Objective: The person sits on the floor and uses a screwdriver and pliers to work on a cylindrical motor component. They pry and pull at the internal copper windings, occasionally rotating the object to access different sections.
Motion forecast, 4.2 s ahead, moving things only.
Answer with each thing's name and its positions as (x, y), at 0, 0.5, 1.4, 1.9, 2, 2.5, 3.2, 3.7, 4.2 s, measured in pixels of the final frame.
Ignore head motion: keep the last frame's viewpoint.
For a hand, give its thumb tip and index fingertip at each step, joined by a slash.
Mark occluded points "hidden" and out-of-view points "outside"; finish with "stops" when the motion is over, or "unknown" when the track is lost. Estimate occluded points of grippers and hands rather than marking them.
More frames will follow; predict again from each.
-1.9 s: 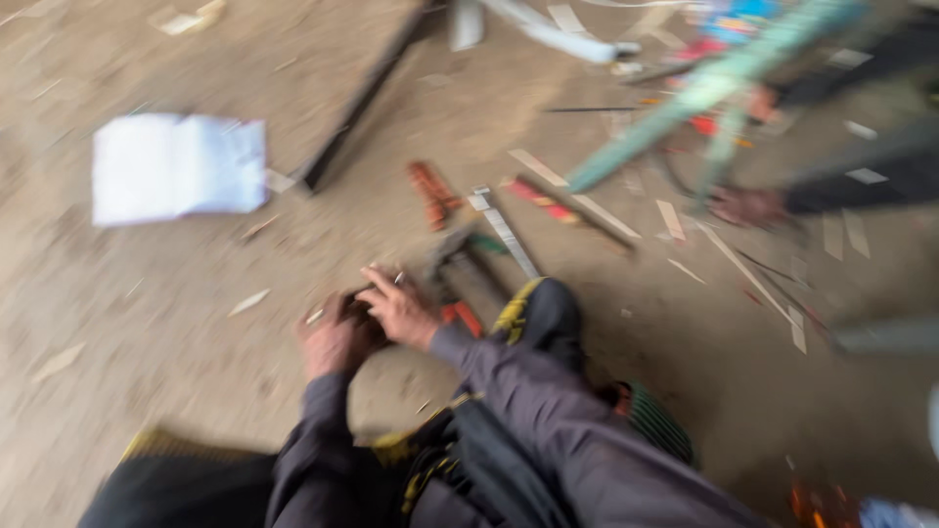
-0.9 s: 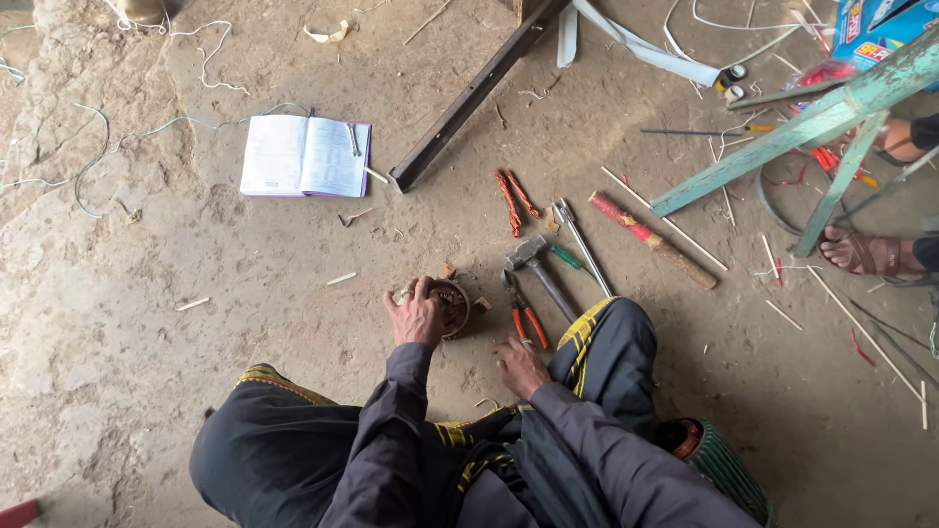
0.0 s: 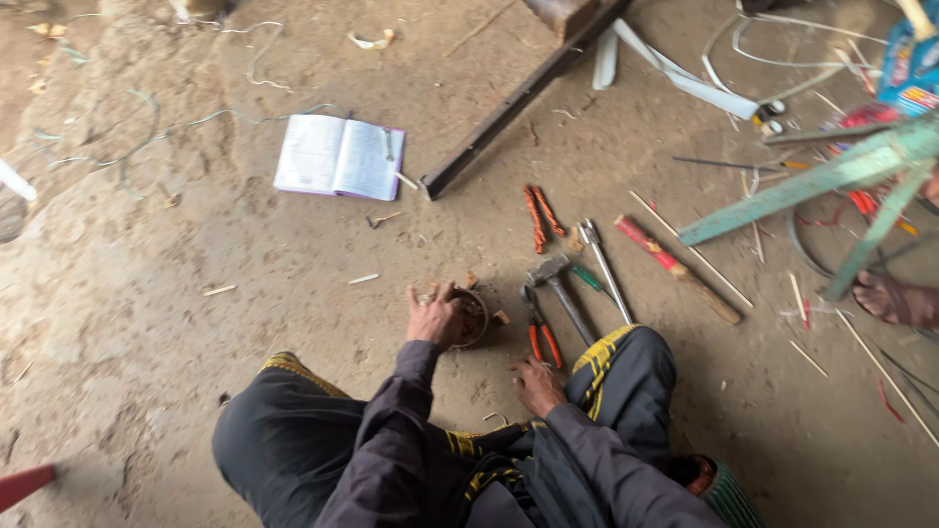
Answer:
orange-handled cutting pliers: (538, 326) (538, 326) (538, 326) (540, 329) (536, 334) (520, 357) (514, 358) (513, 362) (523, 368)
left hand: (457, 316)/(458, 303) (453, 312)/(450, 307) (453, 311)/(454, 300) (432, 324)/(431, 312) (442, 329)/(437, 313) (500, 359)/(504, 353) (506, 365)/(517, 377) (523, 383)/(516, 391) (533, 401)/(522, 385)
right hand: (516, 381)/(512, 367) (515, 380)/(511, 367) (529, 359)/(546, 341) (538, 346)/(526, 339) (539, 358)/(523, 344) (529, 395)/(511, 374) (520, 394)/(515, 373) (526, 416)/(524, 402) (544, 412)/(530, 395)

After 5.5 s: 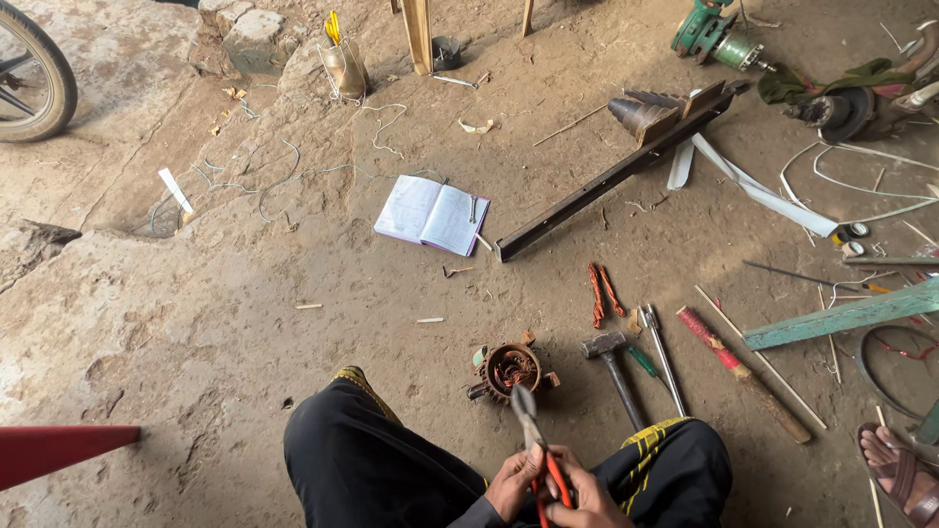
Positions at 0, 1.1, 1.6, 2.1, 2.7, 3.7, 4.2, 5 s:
orange-handled cutting pliers: (538, 447) (552, 458) (572, 464) (559, 441) (548, 417) (561, 399) (556, 399) (561, 412)
left hand: (537, 446)/(555, 468) (547, 464)/(552, 493) (569, 483)/(573, 506) (554, 468)/(560, 467) (536, 446)/(540, 443) (577, 421)/(593, 422) (571, 410)/(588, 416) (579, 441)/(590, 437)
right hand: (553, 501)/(539, 462) (558, 472)/(545, 473) (576, 468)/(563, 487) (581, 468)/(565, 481) (558, 446)/(541, 438) (557, 396)/(564, 407) (555, 390)/(560, 400) (565, 429)/(562, 424)

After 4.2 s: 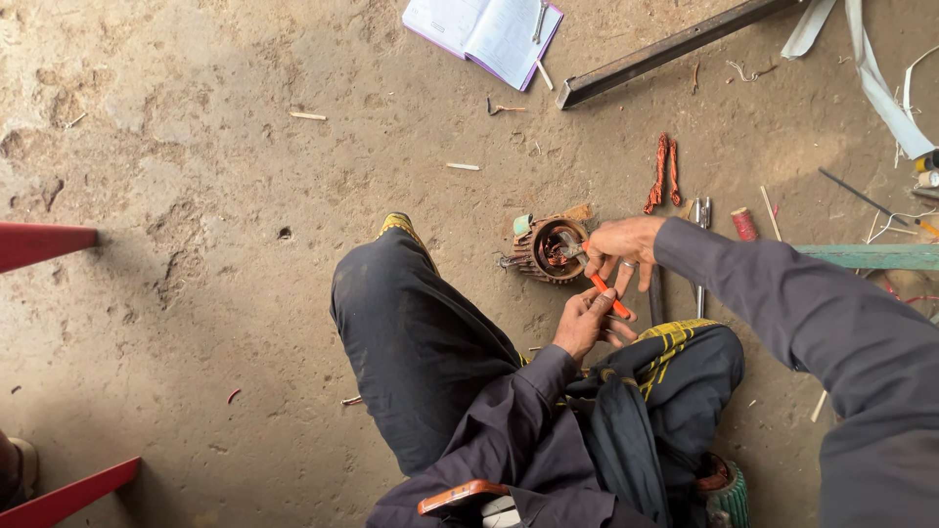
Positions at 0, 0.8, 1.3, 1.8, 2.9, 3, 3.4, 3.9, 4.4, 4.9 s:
orange-handled cutting pliers: (591, 271) (582, 278) (576, 281) (565, 283) (562, 275) (561, 275) (554, 286) (554, 282) (555, 284) (548, 288)
left hand: (610, 288)/(621, 293) (599, 312)/(608, 307) (587, 315)/(594, 308) (548, 313)/(551, 314) (561, 323)/(567, 319) (561, 324)/(567, 319) (547, 318)/(561, 330) (547, 308)/(561, 335) (545, 307)/(556, 330) (522, 307)/(551, 305)
right hand: (598, 265)/(592, 271) (583, 295)/(577, 288) (574, 285)/(570, 288) (552, 291)/(560, 298) (559, 286)/(569, 294) (561, 289)/(569, 304) (551, 299)/(560, 298) (545, 297)/(557, 298) (551, 283)/(567, 294) (541, 299)/(544, 307)

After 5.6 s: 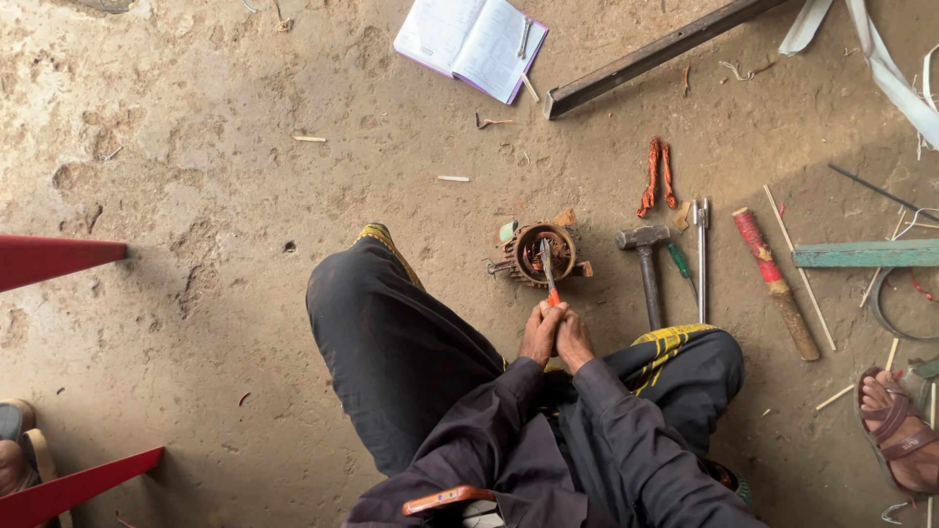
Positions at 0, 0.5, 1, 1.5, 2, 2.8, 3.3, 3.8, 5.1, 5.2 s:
orange-handled cutting pliers: (552, 290) (549, 291) (627, 313) (621, 317) (616, 318) (611, 314) (611, 310) (624, 304) (575, 300) (575, 300)
left hand: (559, 305)/(559, 307) (550, 307)/(554, 306) (531, 256)/(505, 227) (522, 241)/(498, 209) (563, 281)/(530, 253) (609, 337)/(611, 285) (520, 243)/(527, 240) (591, 303)/(592, 308) (556, 290)/(561, 308) (549, 289)/(557, 302)
right hand: (547, 301)/(546, 320) (547, 304)/(543, 321) (605, 333)/(603, 324) (605, 338)/(602, 329) (600, 336)/(596, 328) (602, 335)/(597, 335) (604, 332)/(600, 314) (615, 312)/(603, 297) (589, 308)/(572, 316) (586, 309)/(568, 315)

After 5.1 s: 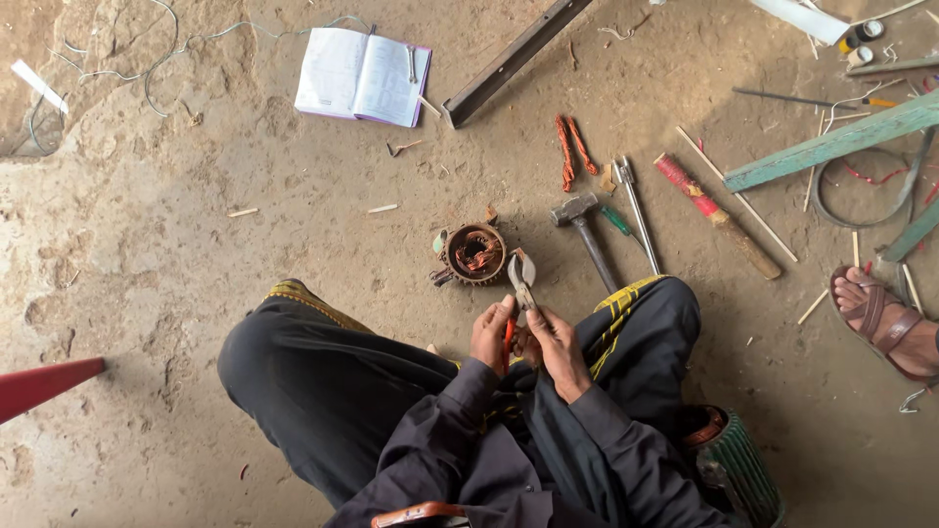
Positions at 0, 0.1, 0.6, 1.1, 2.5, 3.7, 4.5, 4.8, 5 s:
left hand: (504, 297)/(516, 313) (497, 298)/(511, 308) (475, 284)/(470, 281) (480, 268)/(484, 270) (502, 300)/(495, 263) (453, 270)/(452, 264) (462, 269)/(462, 258) (457, 271)/(459, 255) (467, 264)/(467, 248)
right hand: (533, 310)/(521, 321) (531, 311)/(518, 321) (554, 303)/(544, 309) (549, 293)/(559, 278) (509, 288)/(498, 258) (501, 259)/(495, 256) (493, 255)/(495, 253) (499, 268)/(498, 263) (498, 263)/(495, 260)

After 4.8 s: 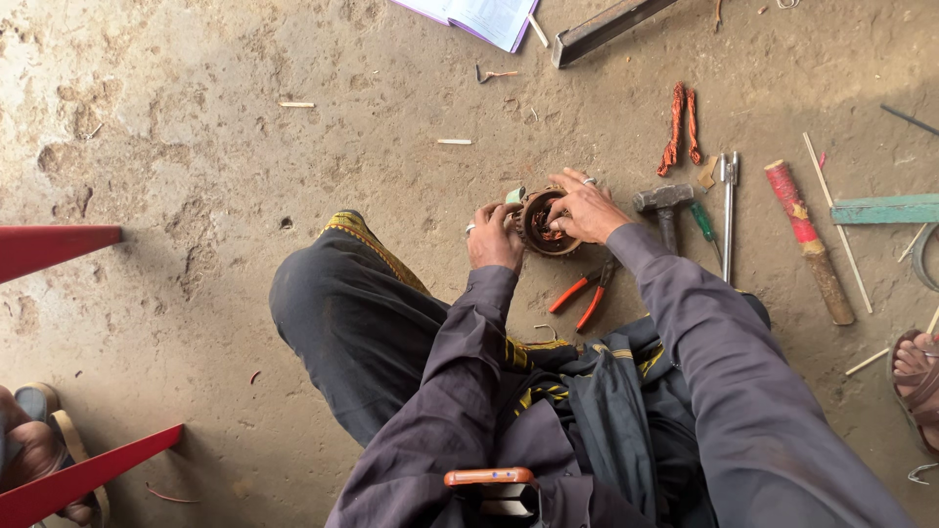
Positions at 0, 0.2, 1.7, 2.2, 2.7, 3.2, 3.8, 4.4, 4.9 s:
orange-handled cutting pliers: (590, 289) (590, 289) (590, 289) (590, 289) (590, 289) (590, 289) (604, 286) (600, 286) (627, 338)
left hand: (513, 224)/(519, 207) (527, 218)/(532, 201) (555, 224)/(560, 217) (555, 220)/(551, 214) (533, 197)/(538, 188) (544, 227)/(546, 215) (533, 234)/(529, 228) (541, 282)/(538, 277) (592, 304)/(589, 275)
right hand: (557, 229)/(556, 223) (555, 223)/(552, 218) (591, 203)/(590, 193) (577, 258)/(576, 233) (576, 240)/(577, 223) (564, 221)/(567, 213) (568, 287)/(627, 276) (587, 280)/(598, 282) (625, 326)/(608, 319)

